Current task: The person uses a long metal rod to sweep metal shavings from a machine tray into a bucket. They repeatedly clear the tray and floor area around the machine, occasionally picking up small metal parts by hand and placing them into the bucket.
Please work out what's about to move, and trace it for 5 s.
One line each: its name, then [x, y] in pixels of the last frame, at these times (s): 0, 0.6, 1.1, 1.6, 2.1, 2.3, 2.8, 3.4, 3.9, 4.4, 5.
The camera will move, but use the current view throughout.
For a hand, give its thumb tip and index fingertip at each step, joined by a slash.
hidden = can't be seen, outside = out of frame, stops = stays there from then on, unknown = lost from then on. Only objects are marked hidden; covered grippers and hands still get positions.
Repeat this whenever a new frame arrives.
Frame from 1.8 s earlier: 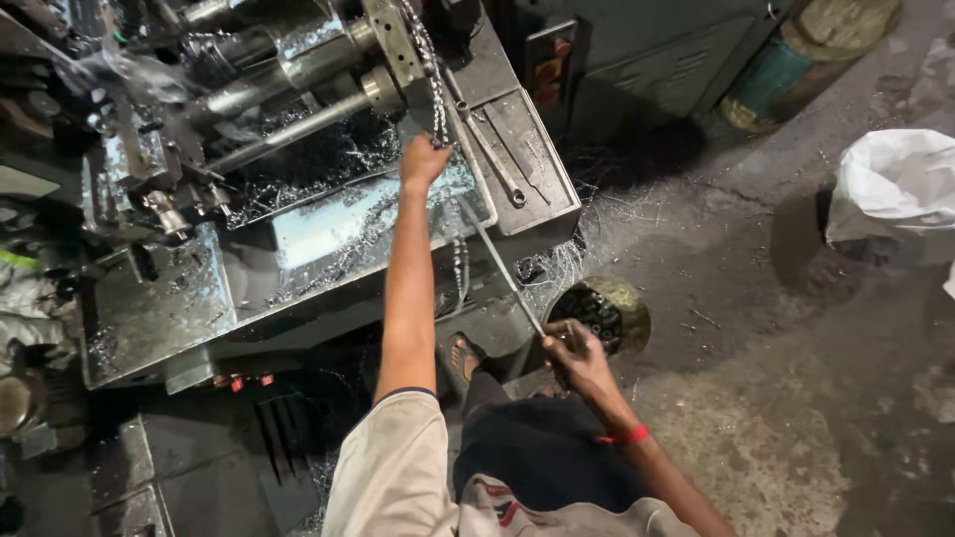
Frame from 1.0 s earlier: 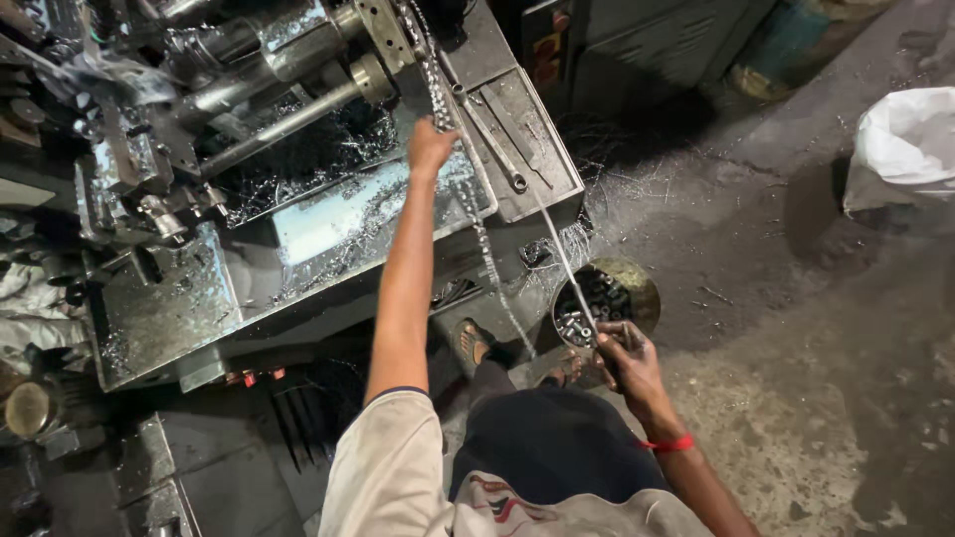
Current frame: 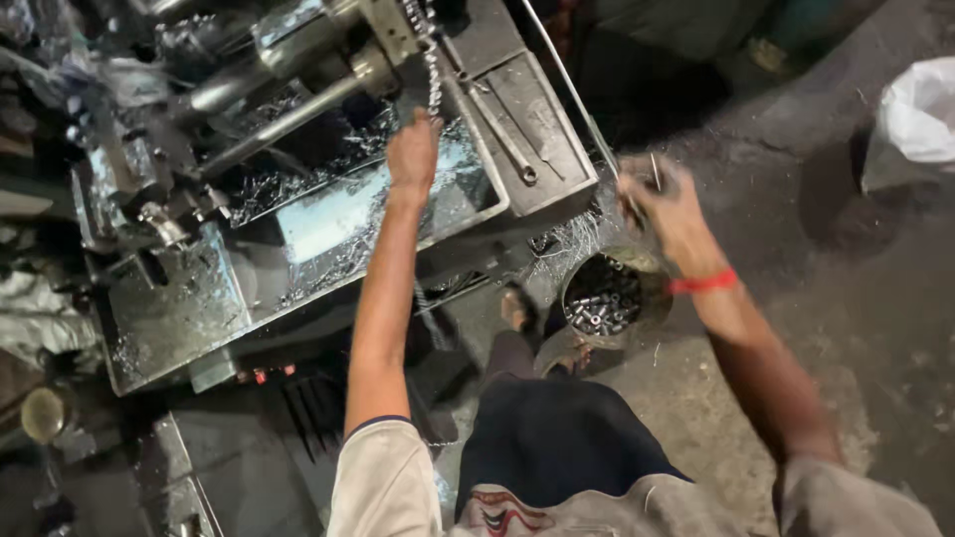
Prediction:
long hooked metal rod: [576, 97] hidden hidden outside [575, 61] [602, 89] [667, 157] [613, 254] [552, 205] [645, 185] [777, 268]
bunch of long spiral metal shavings: [433, 82] [439, 41] [449, 50] [452, 46] [442, 44] [458, 50] [496, 149] [475, 215] [434, 275] [436, 258] [351, 261]
left hand: [445, 108]/[425, 110] [444, 95]/[429, 97] [455, 103]/[438, 100] [448, 99]/[447, 87] [447, 92]/[435, 89] [448, 94]/[438, 100] [445, 180]/[445, 173] [415, 243]/[420, 233] [387, 311]/[391, 300] [406, 293]/[403, 280] [376, 266]/[350, 232]

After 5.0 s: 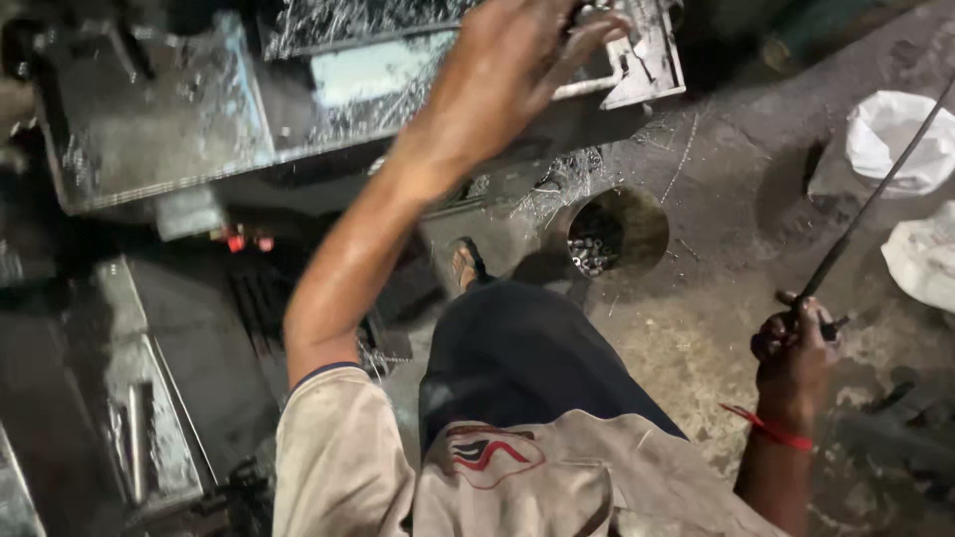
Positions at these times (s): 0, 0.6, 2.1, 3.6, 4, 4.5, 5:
long hooked metal rod: [880, 188] [660, 201] [557, 331] [487, 268] [512, 97] outside outside
bunch of long spiral metal shavings: [589, 15] [356, 460] [273, 366] hidden hidden hidden hidden
left hand: [619, 30]/outside [375, 506]/[337, 496] [292, 373]/[261, 375] [389, 432]/[373, 417] [386, 389]/[371, 380] [413, 396]/[401, 397] [398, 362]/[393, 361]
right hand: [810, 298]/[785, 297] [698, 311]/[692, 319] [607, 440]/[600, 447] [529, 366]/[523, 368] [532, 148]/[526, 157] outside outside

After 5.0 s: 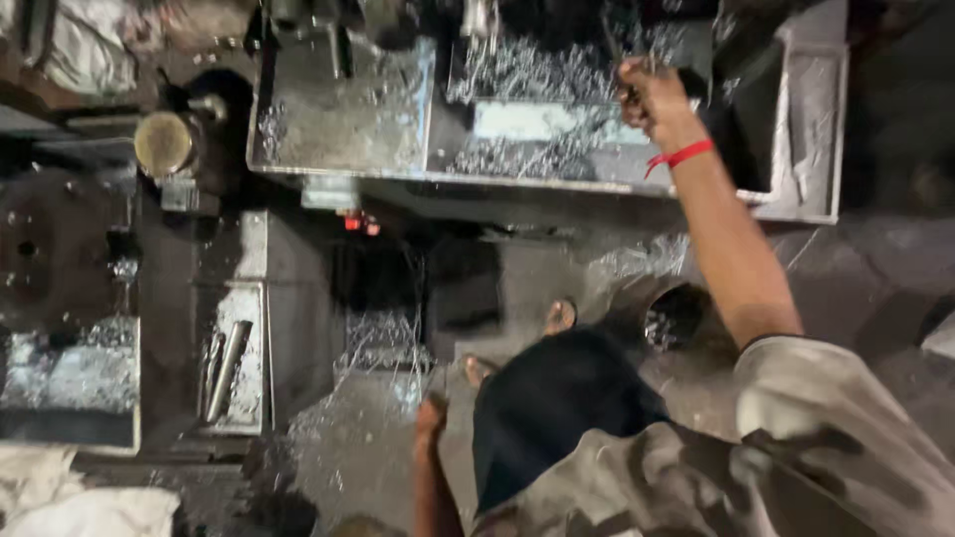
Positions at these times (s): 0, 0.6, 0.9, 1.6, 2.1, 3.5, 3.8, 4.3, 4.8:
long hooked metal rod: [612, 42] [651, 189] [632, 198] [677, 138] [657, 242] [539, 159] [679, 189] [759, 190] [852, 191]
left hand: [456, 379]/[452, 376] [466, 373]/[457, 365] [456, 379]/[447, 374] [456, 386]/[446, 377] [468, 376]/[456, 373] [464, 389]/[451, 379] [446, 403]/[437, 398] [472, 348]/[460, 339] [480, 376]/[470, 373]
right hand: [621, 64]/[623, 62] [674, 227]/[681, 202] [659, 243]/[663, 214] [705, 186]/[717, 168] [746, 319]/[751, 283] [614, 207]/[606, 184] [745, 240]/[771, 236] [834, 226]/[848, 238] [871, 227]/[873, 203]

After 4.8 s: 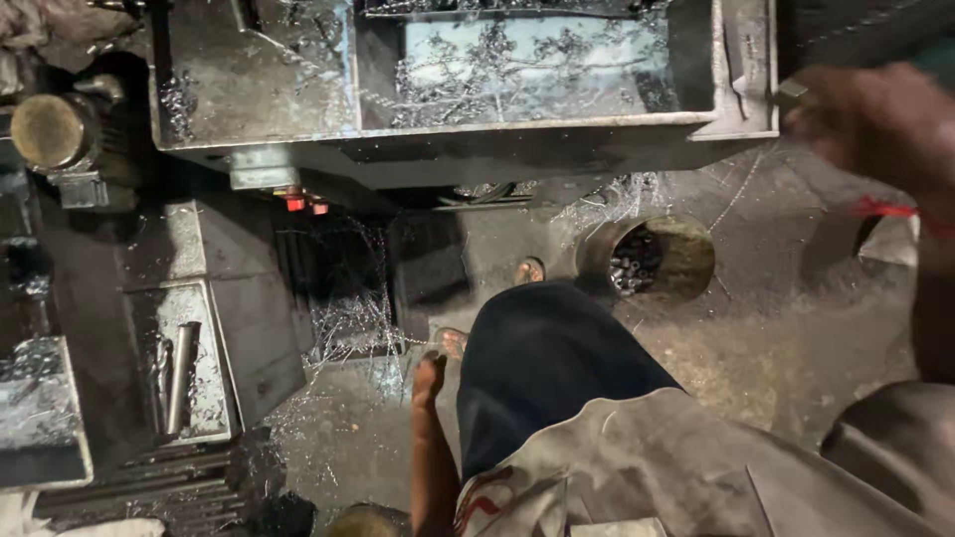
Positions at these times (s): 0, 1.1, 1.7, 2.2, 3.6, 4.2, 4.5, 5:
long hooked metal rod: [785, 92] [581, 101] [596, 115] [590, 164] [359, 251] [398, 286] [444, 272] [477, 320]
tangled clump of metal shavings: [470, 92] [458, 100] [436, 108] [421, 120] hidden hidden hidden hidden
left hand: [453, 343]/[443, 341] [463, 152]/[448, 168] [426, 102]/[428, 151] [389, 121]/[406, 112] [375, 442]/[373, 435] [385, 420]/[387, 409] [406, 414]/[404, 407] [404, 497]/[399, 485]
right hand: [805, 126]/[805, 102] [679, 127]/[654, 103] [725, 127]/[707, 119] [724, 240]/[702, 207] [462, 311]/[455, 293] [488, 334]/[483, 313] [529, 339]/[525, 317] [542, 410]/[541, 395]

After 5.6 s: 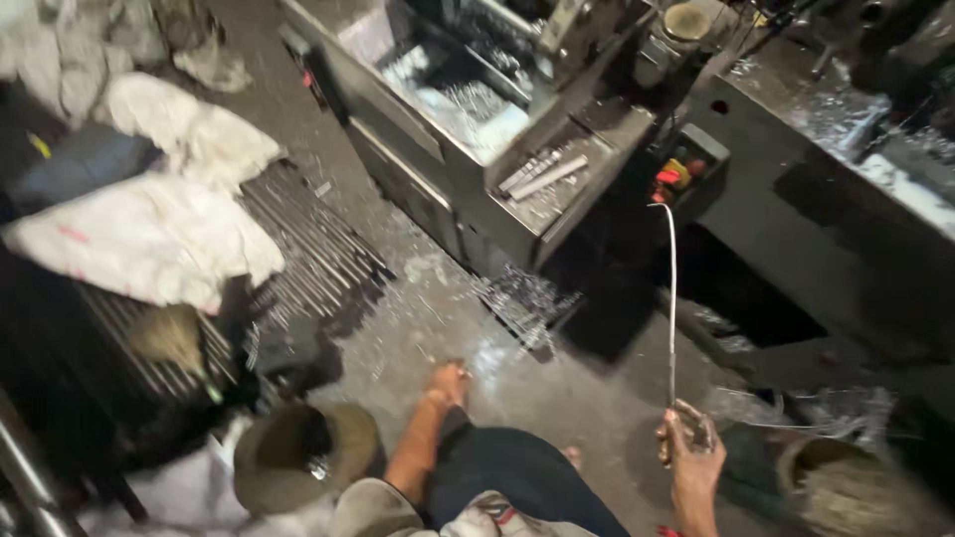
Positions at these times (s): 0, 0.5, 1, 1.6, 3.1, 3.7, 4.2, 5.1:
long hooked metal rod: [673, 306] [542, 283] [519, 281] [550, 317] [542, 269] [573, 231] [593, 224] [588, 217]
left hand: [477, 369]/[469, 359] [393, 363]/[385, 355] [412, 360]/[409, 341] [410, 357]/[411, 339] [407, 368]/[408, 351] [406, 365]/[405, 350] [414, 356]/[415, 339] [416, 358]/[414, 342]
right hand: [668, 414]/[677, 403] [533, 376]/[545, 368] [514, 357]/[530, 351] [521, 388]/[527, 386] [542, 330]/[548, 331] [568, 278]/[569, 284] [584, 265]/[588, 273] [583, 263]/[584, 263]

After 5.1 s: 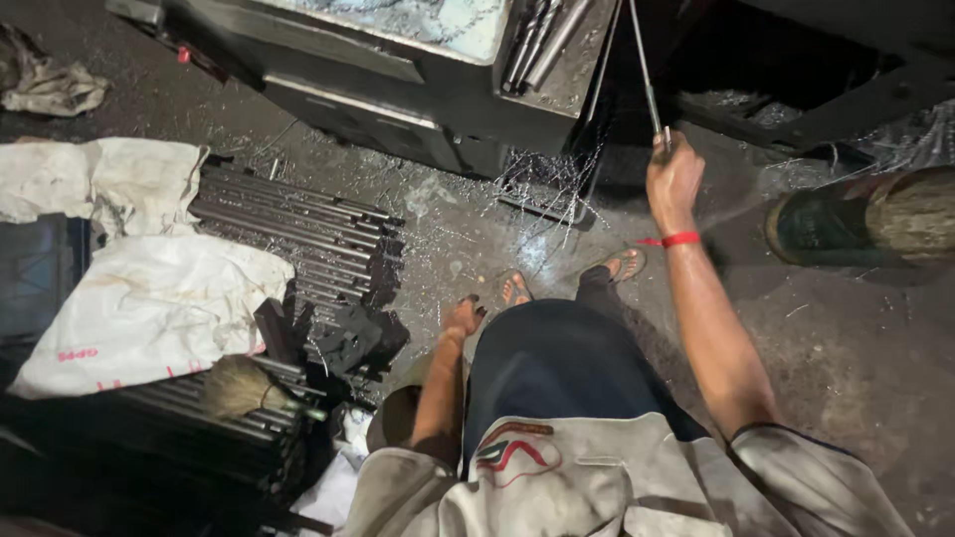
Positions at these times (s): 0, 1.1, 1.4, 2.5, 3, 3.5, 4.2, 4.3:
long hooked metal rod: [643, 63] [626, 71] [629, 75] [617, 124] [603, 141] [592, 130] [565, 88] [565, 80]
left hand: [494, 300]/[481, 284] [487, 311]/[474, 297] [493, 305]/[480, 290] [510, 264]/[501, 251] [497, 288]/[485, 276] [496, 280]/[483, 270] [468, 253]/[451, 247] [458, 244]/[444, 244]
right hand: [658, 124]/[656, 123] [649, 111]/[648, 114] [649, 124]/[649, 127] [640, 218]/[641, 210] [628, 231]/[627, 223] [627, 222]/[629, 210] [613, 168]/[611, 161] [609, 159]/[606, 149]

